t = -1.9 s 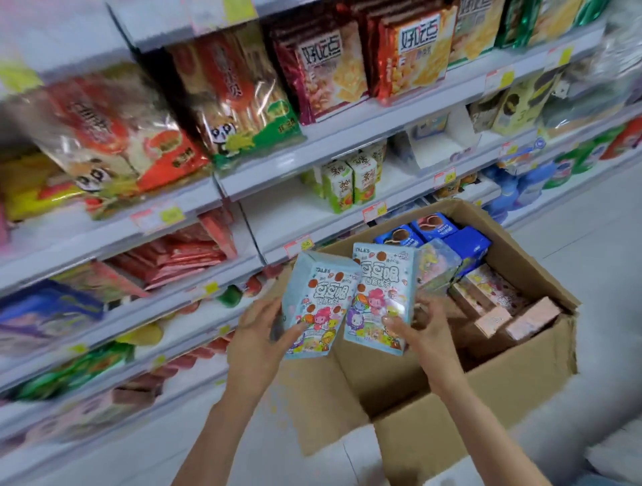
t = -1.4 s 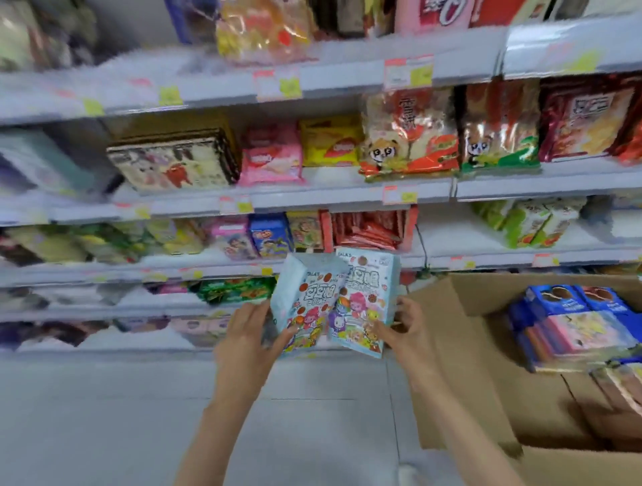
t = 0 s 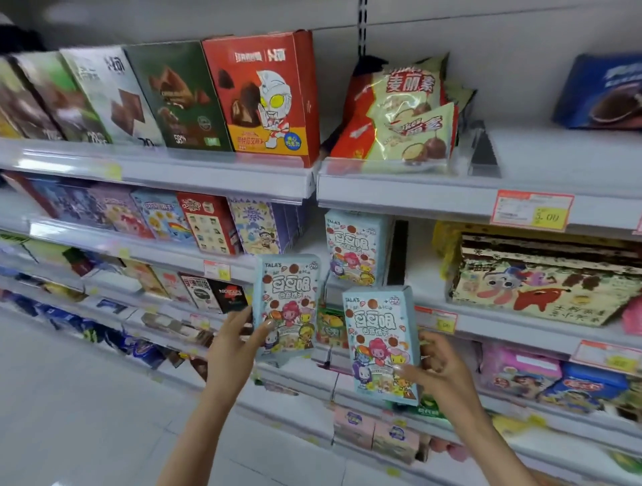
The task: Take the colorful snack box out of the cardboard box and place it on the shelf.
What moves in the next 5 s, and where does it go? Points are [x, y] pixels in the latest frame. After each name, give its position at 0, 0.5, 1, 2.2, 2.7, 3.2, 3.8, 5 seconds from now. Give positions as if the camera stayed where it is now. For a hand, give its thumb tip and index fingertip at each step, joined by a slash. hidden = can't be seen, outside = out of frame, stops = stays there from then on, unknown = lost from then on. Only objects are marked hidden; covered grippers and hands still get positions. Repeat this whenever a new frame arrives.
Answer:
light blue cartoon snack box: [287, 307] [295, 234] [325, 225] hidden hidden hidden hidden hidden
light blue cartoon snack box: [382, 345] [352, 355] [350, 369] [345, 320] [339, 246] [347, 244] [352, 246] hidden
left hand: [271, 319]/[270, 311] [297, 241]/[272, 238] [327, 233]/[313, 230] [356, 250]/[354, 228] [296, 269]/[299, 258] [296, 279]/[301, 266] [288, 277]/[295, 263] outside
right hand: [394, 371]/[408, 338] [364, 386]/[385, 354] [361, 404]/[386, 375] [355, 346]/[383, 324] [348, 273]/[372, 248] [363, 262]/[387, 237] [373, 277]/[379, 259] outside

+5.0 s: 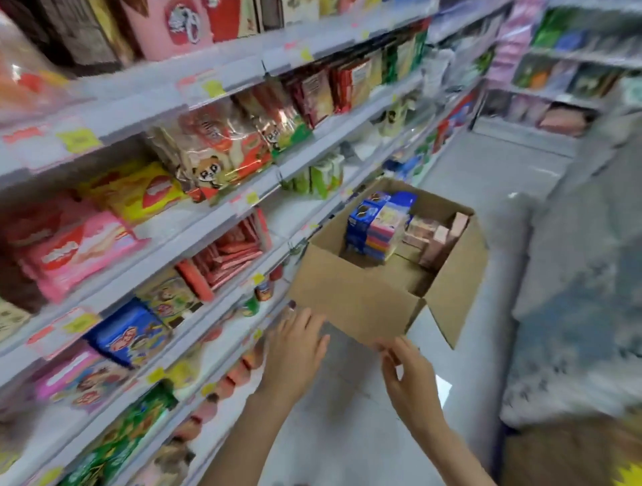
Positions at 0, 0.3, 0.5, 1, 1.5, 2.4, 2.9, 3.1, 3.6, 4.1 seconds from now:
pink cartoon snack box: [434, 246] [434, 246] [434, 246] [434, 246] [441, 244] [406, 243] [406, 245] [403, 244] [389, 234] [379, 232]
pink cartoon snack box: [421, 229] [421, 229] [421, 229] [421, 229] [421, 229] [430, 229] [430, 229] [429, 228] [430, 225] [423, 205]
left hand: [325, 335]/[324, 326] [367, 300]/[369, 291] [380, 270]/[383, 261] [427, 222]/[425, 219] [446, 244]/[431, 235] [416, 242]/[404, 235] [415, 245]/[406, 236] [413, 245]/[404, 235] [401, 233]/[390, 230] [387, 229]/[375, 228]
right hand: [385, 357]/[374, 348] [417, 305]/[406, 294] [421, 277]/[412, 267] [465, 245]/[455, 236] [471, 224]/[465, 218] [428, 225]/[426, 225] [432, 228]/[431, 230] [434, 223]/[430, 228] [432, 218]/[434, 223] [432, 203]/[438, 201]

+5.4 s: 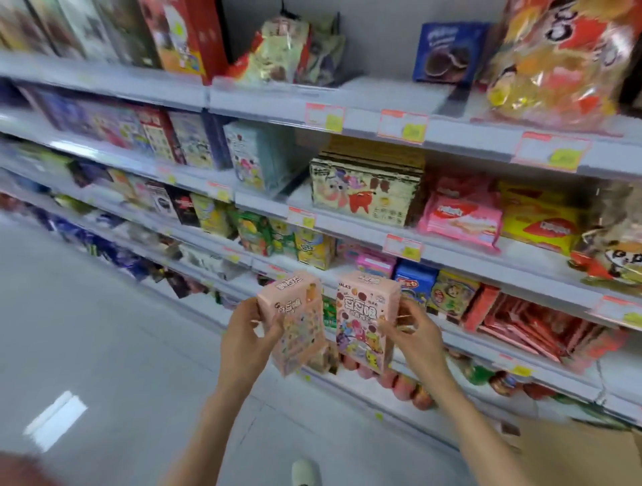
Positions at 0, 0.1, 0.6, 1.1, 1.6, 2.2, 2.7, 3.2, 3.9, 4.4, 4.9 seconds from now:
pink cartoon snack box: [294, 322] [275, 293] [213, 215] [175, 143] [191, 135] [232, 143] [241, 141] [181, 118] [181, 118] hidden hidden
pink cartoon snack box: [366, 321] [346, 300] [295, 237] [247, 225] [223, 236] [228, 246] [225, 250] [197, 205] [172, 135] [187, 132] [219, 136]
left hand: [281, 314]/[269, 308] [267, 287]/[254, 285] [215, 212]/[199, 209] [185, 142]/[172, 146] [209, 131]/[201, 132] [236, 158]/[233, 142] [240, 152]/[245, 154] [190, 168]/[206, 173] [192, 148]/[180, 146] [208, 138]/[195, 135] [222, 154]/[219, 149]
right hand: [376, 323]/[387, 300] [355, 305]/[365, 284] [308, 245]/[316, 228] [263, 235]/[272, 218] [239, 248]/[251, 233] [241, 260]/[253, 245] [237, 266]/[250, 250] [210, 217]/[225, 206] [254, 184]/[250, 176] [267, 171]/[268, 162] [287, 141]/[293, 147]

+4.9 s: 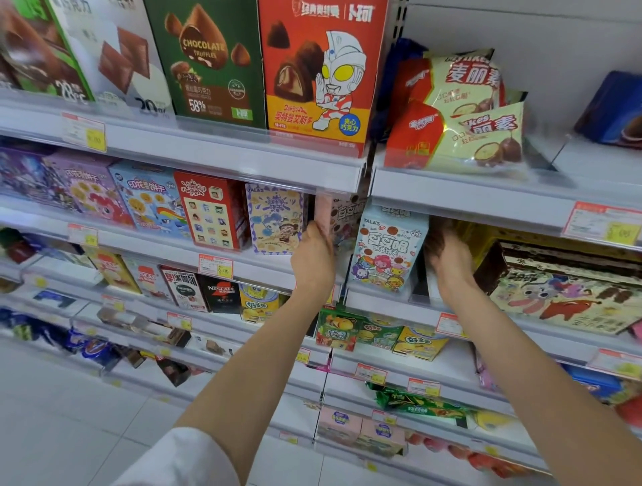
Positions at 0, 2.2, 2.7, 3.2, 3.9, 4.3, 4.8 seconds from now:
right hand: [438, 222]/[428, 224] [382, 323]/[366, 318] [375, 324]/[357, 319] [363, 314]/[351, 305] outside outside outside

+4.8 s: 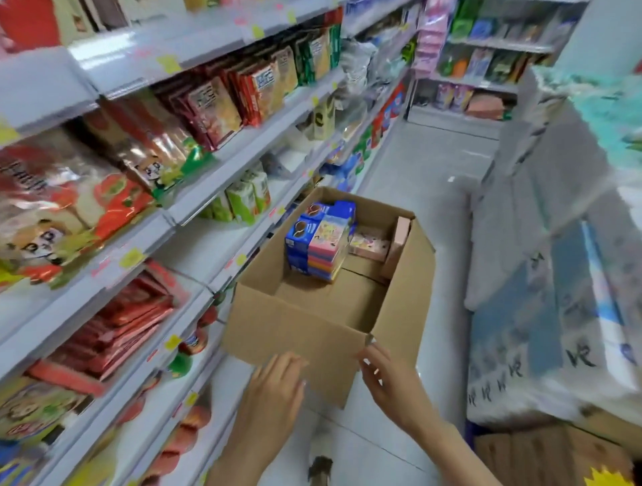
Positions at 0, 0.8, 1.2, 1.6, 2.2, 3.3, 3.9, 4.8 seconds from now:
pink cartoon snack box: [398, 240] [398, 240] [401, 235] [373, 222] [350, 229] [333, 226] [306, 256] outside
pink cartoon snack box: [369, 246] [369, 246] [369, 246] [369, 246] [369, 244] [369, 191] [340, 207] [170, 429]
left hand: [303, 383]/[311, 372] [401, 226]/[404, 219] [406, 238]/[389, 224] [381, 228]/[367, 223] [359, 233]/[343, 227] [339, 227]/[325, 234] [314, 265]/[296, 269] outside
right hand: [363, 366]/[351, 361] [428, 230]/[420, 228] [429, 234]/[421, 230] [409, 223]/[402, 223] [374, 255]/[373, 236] [384, 197]/[378, 183] [351, 197]/[375, 181] [187, 409]/[179, 411]

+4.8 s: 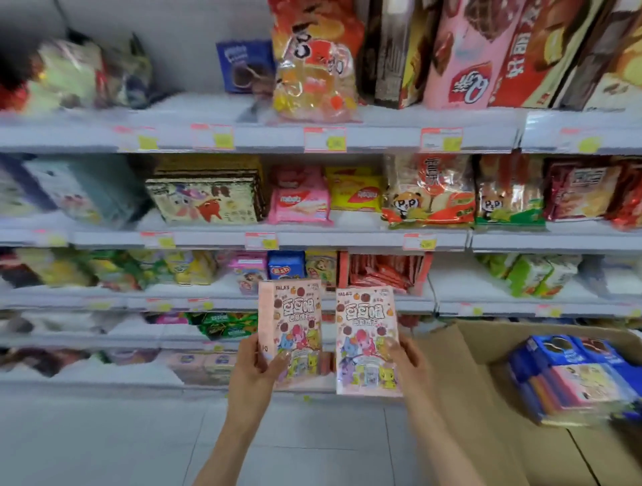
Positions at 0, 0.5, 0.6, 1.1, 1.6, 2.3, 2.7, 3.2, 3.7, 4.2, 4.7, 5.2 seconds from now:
pink cartoon snack box: [290, 332] [35, 315] [1, 302] outside outside [23, 184] [34, 183] outside hidden hidden hidden hidden
pink cartoon snack box: [367, 341] [171, 314] [142, 311] [65, 270] [30, 276] [9, 280] outside outside outside [34, 188] [40, 189] [11, 183]
left hand: [292, 352]/[274, 336] [47, 341]/[42, 324] [22, 325]/[9, 315] outside [8, 194]/outside [24, 211]/[23, 201] [47, 214]/[47, 205] outside outside [19, 194]/[21, 196] [40, 209]/[13, 195] [48, 305]/[59, 296]
right hand: [384, 342]/[381, 338] [171, 321]/[190, 310] [138, 319]/[162, 305] [59, 273]/[88, 263] [33, 272]/[62, 260] [15, 282]/[43, 271] [8, 283]/[37, 271] outside/[20, 238] [26, 253]/[21, 247] [29, 269]/[19, 264] [30, 272]/[18, 269] [75, 300]/[57, 291]

